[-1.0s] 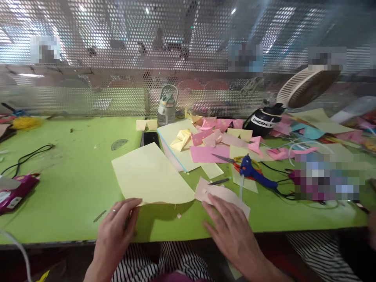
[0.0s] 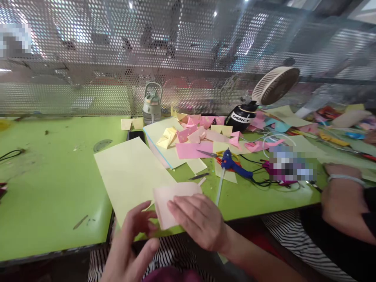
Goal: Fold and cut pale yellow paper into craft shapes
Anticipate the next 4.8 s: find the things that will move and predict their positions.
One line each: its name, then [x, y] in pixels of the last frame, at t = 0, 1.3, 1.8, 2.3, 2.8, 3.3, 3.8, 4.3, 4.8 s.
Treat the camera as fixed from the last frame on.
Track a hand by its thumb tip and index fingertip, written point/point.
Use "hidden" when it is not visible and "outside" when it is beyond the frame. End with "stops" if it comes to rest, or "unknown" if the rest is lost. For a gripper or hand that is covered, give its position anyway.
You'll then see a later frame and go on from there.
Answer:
pale pink paper rectangle: [175, 201] [193, 195] [189, 199] stops
blue hot glue gun: [232, 164] [229, 163] [230, 176] [225, 175] stops
scissors with red and yellow handles: [217, 157] [217, 157] [217, 157] [220, 157] [238, 175] [208, 203] stops
tiny pale paper scrap: hidden hidden hidden hidden [171, 188] [172, 185] [174, 186] [178, 187] [179, 187]
left hand: [147, 230]/[144, 204] [172, 198]/[175, 201] [170, 196]/[173, 198] [169, 199]/[171, 199] [171, 186]/[165, 183] [172, 183]/[166, 176] [176, 182]/[168, 175] [179, 184]/[171, 175] [181, 184]/[173, 175]
right hand: [183, 215]/[168, 204] [233, 170]/[227, 158] [239, 179]/[224, 170] [223, 159]/[222, 154] [223, 177]/[219, 167] [205, 211]/[204, 196] [203, 209]/[201, 198] [206, 213]/[203, 205] [206, 214]/[208, 211]

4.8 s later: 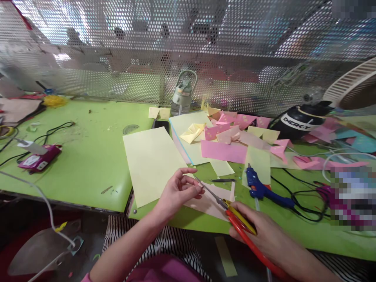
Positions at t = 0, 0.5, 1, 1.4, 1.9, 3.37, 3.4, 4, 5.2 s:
scissors with red and yellow handles: [234, 215] [235, 218] [233, 217] [232, 216] [231, 216] [225, 213] [225, 214] [229, 215] [229, 214]
left hand: [205, 185]/[196, 172] [206, 184]/[196, 172] [207, 182]/[194, 169] [208, 183]/[196, 171] [207, 187]/[200, 186] [203, 180]/[200, 187] [203, 179]/[200, 187] [202, 177]/[199, 185] [207, 183]/[202, 187]
right hand: [226, 224]/[228, 222] [229, 228]/[226, 225] [227, 227]/[225, 223] [224, 223]/[222, 218] [225, 225]/[223, 217] [220, 222]/[218, 206] [220, 222]/[217, 205] [226, 226]/[224, 206] [225, 226]/[224, 210]

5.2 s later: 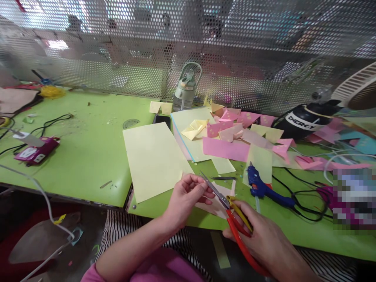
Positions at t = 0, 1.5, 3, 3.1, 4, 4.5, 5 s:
scissors with red and yellow handles: [233, 213] [242, 225] [244, 224] [244, 224] [241, 224] stops
tiny pale paper scrap: [206, 183] [198, 195] [199, 197] [200, 196] [206, 189] [206, 184] [205, 185]
left hand: [209, 181]/[203, 184] [197, 200]/[197, 198] [197, 202]/[199, 201] [198, 202]/[199, 199] [211, 186]/[202, 191] [213, 182]/[203, 188] [213, 182]/[202, 188]
right hand: [225, 224]/[224, 207] [239, 237]/[237, 222] [243, 237]/[240, 219] [243, 238]/[240, 221] unknown

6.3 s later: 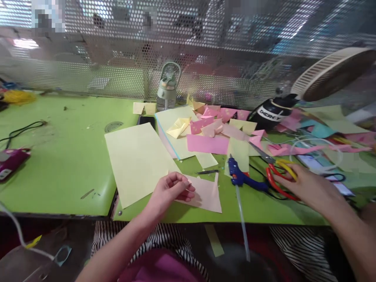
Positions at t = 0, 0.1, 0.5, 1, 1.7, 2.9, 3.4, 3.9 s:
scissors with red and yellow handles: [275, 168] [263, 173] [217, 192] [213, 188] [211, 192] hidden [214, 219] [216, 215]
tiny pale paper scrap: [190, 184] [194, 184] [200, 196] [198, 202] [200, 208] hidden hidden hidden
left hand: [193, 178]/[187, 184] [197, 180]/[192, 185] [201, 193]/[197, 198] [198, 202]/[200, 199] [200, 211]/[201, 206] [163, 259]/[166, 268] [177, 230]/[180, 225] [181, 263]/[177, 259]

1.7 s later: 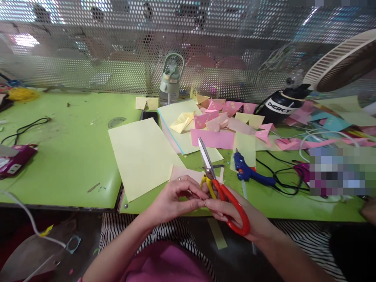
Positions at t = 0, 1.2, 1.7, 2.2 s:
scissors with red and yellow handles: [216, 185] hidden [219, 212] [221, 208]
left hand: [205, 204]/[206, 199] [169, 250]/[171, 258] [181, 223]/[184, 218] [187, 253]/[182, 250]

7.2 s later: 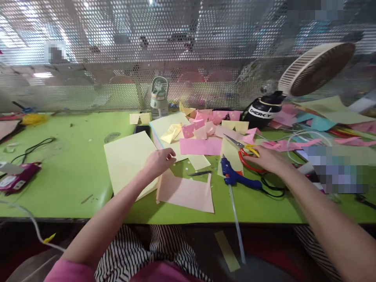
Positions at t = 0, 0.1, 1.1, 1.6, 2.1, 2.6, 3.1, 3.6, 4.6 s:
large pale yellow paper sheet: [130, 161] [130, 161] [139, 162] [107, 123] [110, 171] [136, 191] [145, 187] [147, 183] [150, 184]
left hand: [172, 158]/[173, 158] [165, 157]/[167, 157] [122, 149]/[111, 138] [93, 113]/[99, 107] [58, 136]/[91, 112] [117, 233]/[136, 215] [129, 220]/[145, 215] [125, 208]/[137, 206] [139, 190]/[138, 195]
right hand: [242, 154]/[250, 150] [241, 154]/[248, 150] [167, 175]/[167, 170] [149, 184]/[141, 152] unknown

